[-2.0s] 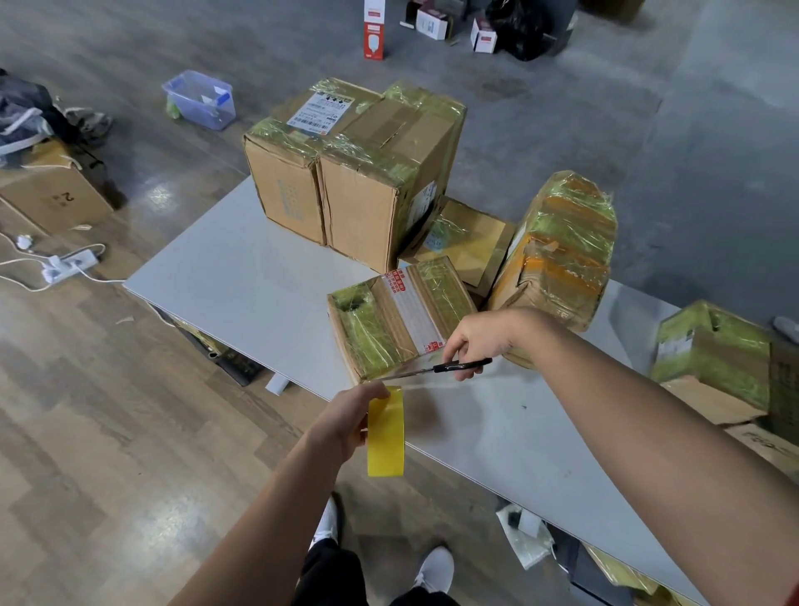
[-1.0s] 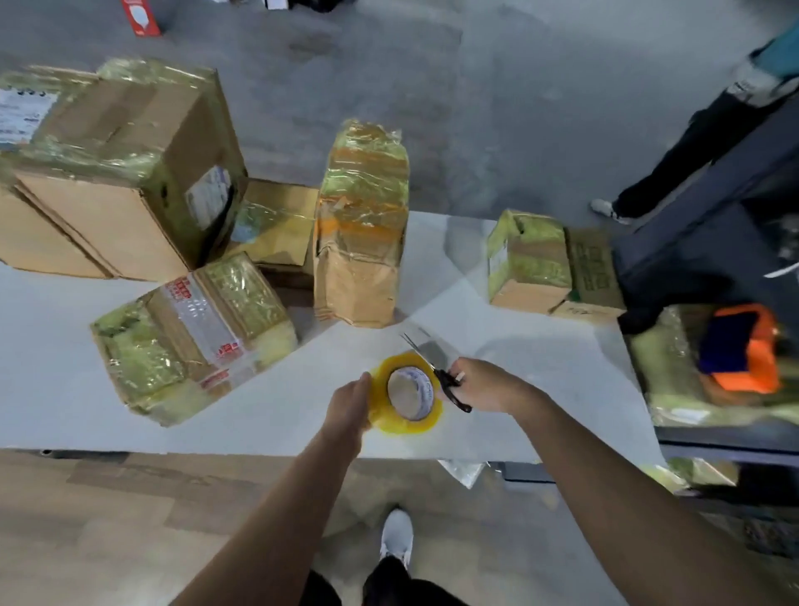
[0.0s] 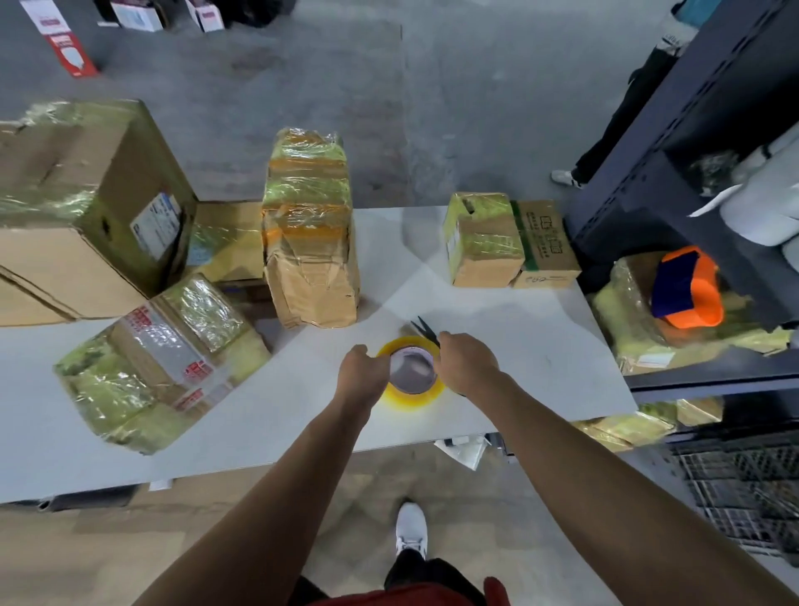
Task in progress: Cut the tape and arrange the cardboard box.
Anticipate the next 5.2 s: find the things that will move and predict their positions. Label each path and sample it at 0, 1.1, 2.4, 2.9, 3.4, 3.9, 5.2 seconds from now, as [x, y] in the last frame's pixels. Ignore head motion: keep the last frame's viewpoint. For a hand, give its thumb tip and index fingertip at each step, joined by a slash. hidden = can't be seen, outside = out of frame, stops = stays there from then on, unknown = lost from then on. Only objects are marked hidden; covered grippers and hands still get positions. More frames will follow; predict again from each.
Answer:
black scissors: [428, 334] [450, 358] stops
small taped cardboard box with red-and-white tape: [162, 362] [167, 354] [175, 376] [143, 378] [140, 383] [165, 389] [153, 402]
left hand: [379, 357]/[366, 347] [123, 356]/[112, 347] [153, 405]/[177, 419] [128, 405]/[154, 389] [111, 406]/[144, 402] [153, 416]/[179, 419] [150, 407]/[160, 410]
right hand: [442, 352]/[447, 343] [192, 355]/[227, 372] [178, 385]/[218, 348] [150, 398]/[200, 358] [147, 404]/[195, 392] [227, 379]/[223, 415] [201, 401]/[218, 434]

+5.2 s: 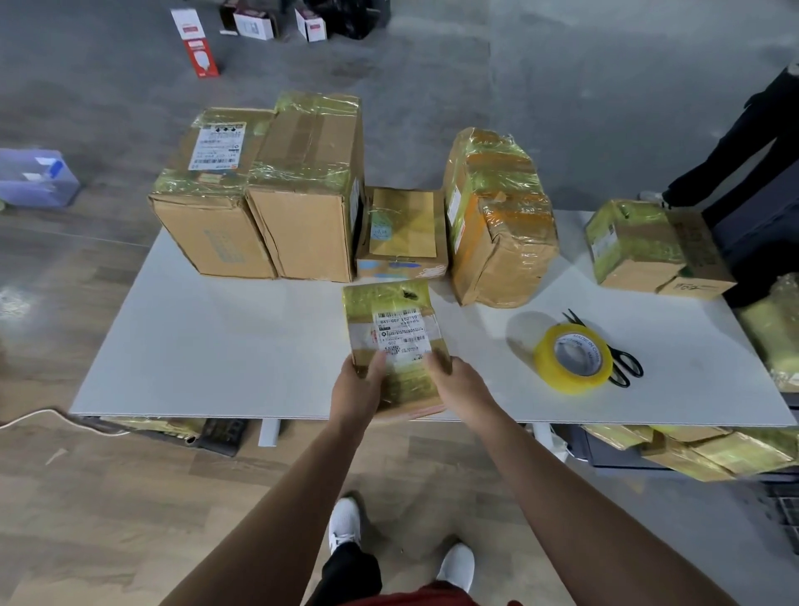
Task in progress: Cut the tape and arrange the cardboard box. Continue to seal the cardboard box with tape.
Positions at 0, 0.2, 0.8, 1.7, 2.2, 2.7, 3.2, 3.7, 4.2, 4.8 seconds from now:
yellow packing tape roll: [573, 357] [573, 357] [573, 357] [573, 357] [571, 357] [572, 355] [548, 323] [524, 306] [515, 296] [506, 292]
small taped cardboard box with red-and-white tape: [397, 346] [399, 345] [403, 339] [429, 341] [434, 347] stops
left hand: [384, 351]/[378, 358] [409, 357]/[385, 358] [391, 323]/[374, 299] [458, 329]/[464, 290] [548, 339]/[547, 335] [529, 325]/[531, 321] [495, 290]/[503, 297] [525, 259]/[489, 283] [486, 275]/[489, 276] [488, 283]/[495, 287]
right hand: [424, 352]/[431, 383] [415, 360]/[433, 393] [425, 293]/[443, 291] [462, 293]/[462, 297] [556, 337]/[549, 338] [552, 354]/[563, 353] [558, 295]/[573, 313] [534, 252]/[558, 288] [524, 242]/[544, 279] [512, 244]/[533, 285]

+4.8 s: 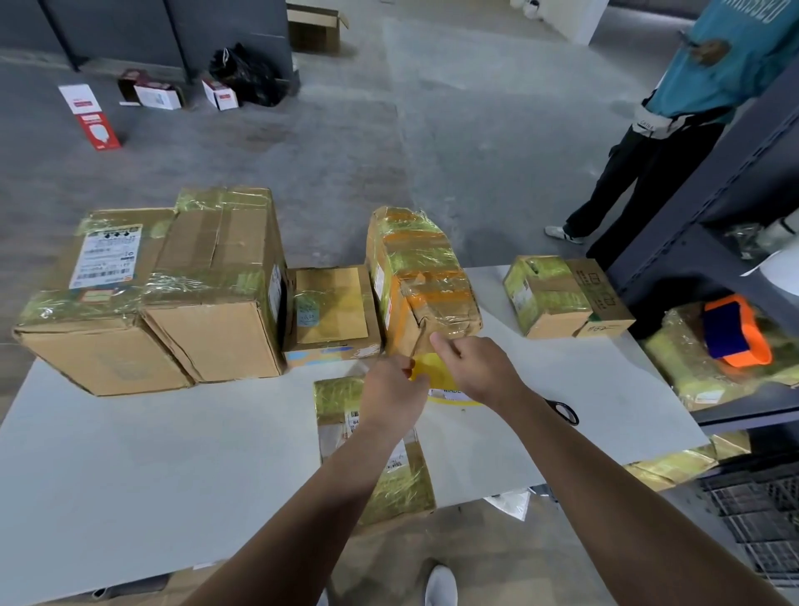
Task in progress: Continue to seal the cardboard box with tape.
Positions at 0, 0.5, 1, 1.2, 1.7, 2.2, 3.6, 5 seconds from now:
yellow packing tape roll: [439, 379] [422, 371] [414, 372] [412, 369] [410, 371] [414, 370] [405, 372] [403, 367]
left hand: [420, 377]/[427, 380] [396, 374]/[398, 363] [389, 371]/[388, 361] [383, 374]/[393, 378] [375, 374]/[389, 388] [389, 361]/[391, 378] [369, 357]/[370, 353] [360, 363]/[363, 376]
right hand: [437, 333]/[463, 372] [422, 328]/[452, 365] [410, 333]/[435, 370] [410, 331]/[433, 369] [411, 331]/[430, 370] [417, 330]/[437, 370] [399, 324]/[420, 370] [405, 336]/[403, 350]

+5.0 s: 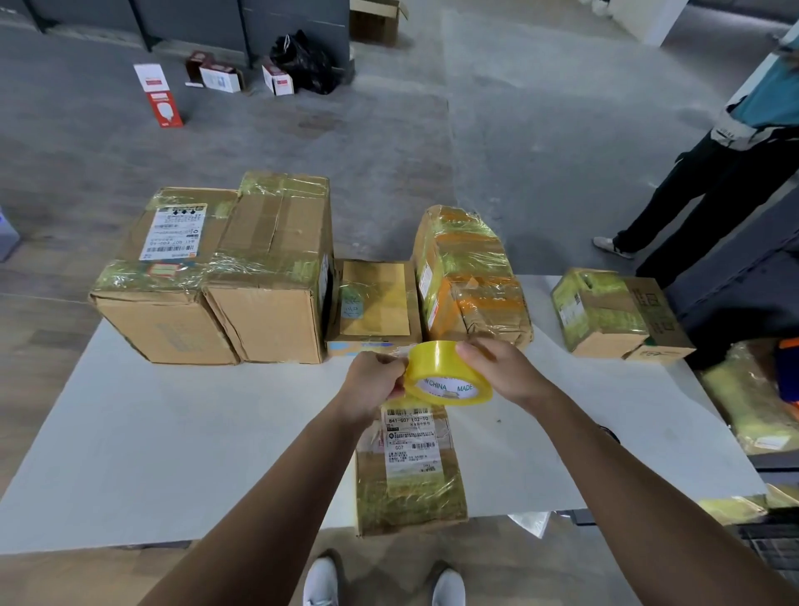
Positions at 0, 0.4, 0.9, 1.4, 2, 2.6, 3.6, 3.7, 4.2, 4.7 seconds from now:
yellow packing tape roll: [447, 372] [444, 359] [415, 382] [401, 383] [393, 387] [404, 376] [418, 383] [416, 382] [434, 387] [452, 404]
small taped cardboard box with red-and-white tape: [409, 455] [409, 455] [409, 455] [409, 455] [410, 452] [410, 452] [366, 458] stops
left hand: [404, 363]/[407, 376] [388, 363]/[395, 368] [341, 394]/[346, 391] [341, 387]/[333, 401] [351, 398]/[357, 409] [357, 379]/[360, 374] [325, 378]/[328, 374] [323, 383]/[322, 356] [389, 413]/[362, 358] [398, 411]/[366, 359]
right hand: [454, 342]/[449, 355] [433, 312]/[473, 335] [388, 341]/[433, 363] [368, 343]/[410, 365] [367, 346]/[406, 367] [386, 349]/[394, 364] [389, 353]/[435, 367] [387, 352]/[432, 371] [405, 358]/[446, 369] [413, 379]/[458, 389]

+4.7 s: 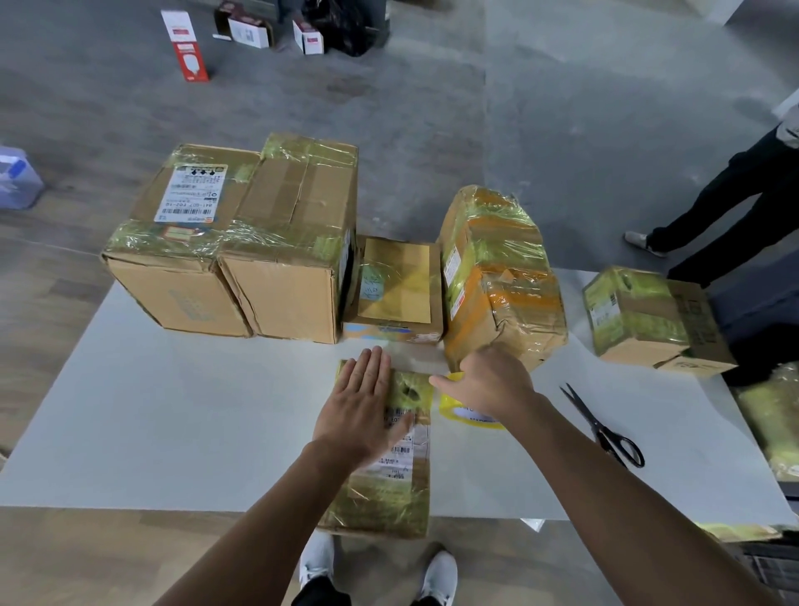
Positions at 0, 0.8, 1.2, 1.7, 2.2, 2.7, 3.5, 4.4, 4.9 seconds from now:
yellow packing tape roll: [472, 402] [461, 405] [461, 390] [427, 359] [461, 374] [426, 358] [447, 383] [456, 381] [414, 353]
small taped cardboard box with red-and-white tape: [380, 450] [393, 460] [359, 445] [363, 437] [372, 429] [350, 427] [352, 426] [361, 432] [384, 439]
left hand: [415, 406]/[385, 347] [437, 421]/[411, 370] [415, 397]/[405, 355] [386, 379]/[363, 327] [376, 380]/[391, 336] [372, 380]/[355, 323] [383, 374]/[369, 324] [402, 390]/[377, 334] [378, 393]/[367, 329]
right hand: [433, 372]/[480, 387] [426, 374]/[465, 393] [431, 355]/[474, 375] [403, 321]/[411, 328] [431, 334]/[461, 357] [402, 317]/[422, 336] [421, 350]/[454, 371] [429, 343]/[460, 368] [400, 321]/[403, 321]

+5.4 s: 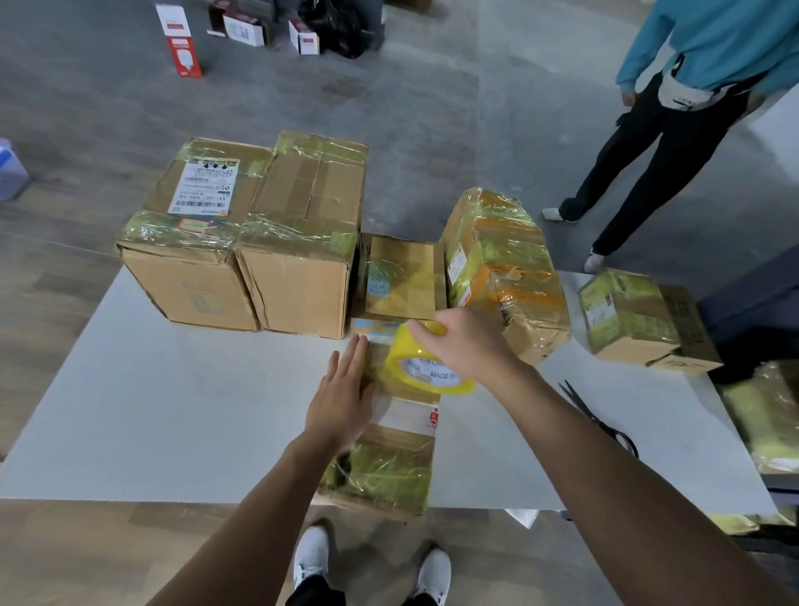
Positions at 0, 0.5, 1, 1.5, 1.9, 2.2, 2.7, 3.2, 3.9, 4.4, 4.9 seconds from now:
yellow packing tape roll: [428, 359] [439, 365] [489, 399] [476, 406] [473, 404] [471, 407] [477, 361] [483, 364] [456, 346] [479, 376] [471, 381]
small taped cardboard box with red-and-white tape: [382, 431] [384, 433] [390, 431] [377, 430] [387, 434] [370, 426] [390, 422] [378, 417] [392, 412] [383, 417] [384, 416]
left hand: [372, 380]/[361, 333] [412, 392]/[390, 339] [414, 390]/[402, 341] [447, 404]/[431, 356] [418, 374]/[384, 335] [443, 409]/[426, 349] [431, 368]/[426, 325] [395, 365]/[398, 315] [400, 359]/[390, 309] [393, 358]/[386, 314] [412, 362]/[384, 317]
right hand: [410, 320]/[450, 343] [440, 335]/[469, 365] [470, 369]/[500, 385] [436, 367]/[470, 383] [435, 365]/[470, 378] [437, 366]/[470, 386] [451, 325]/[483, 347] [453, 324]/[471, 347] [434, 308]/[441, 306] [447, 338]/[485, 355] [430, 349]/[467, 366]

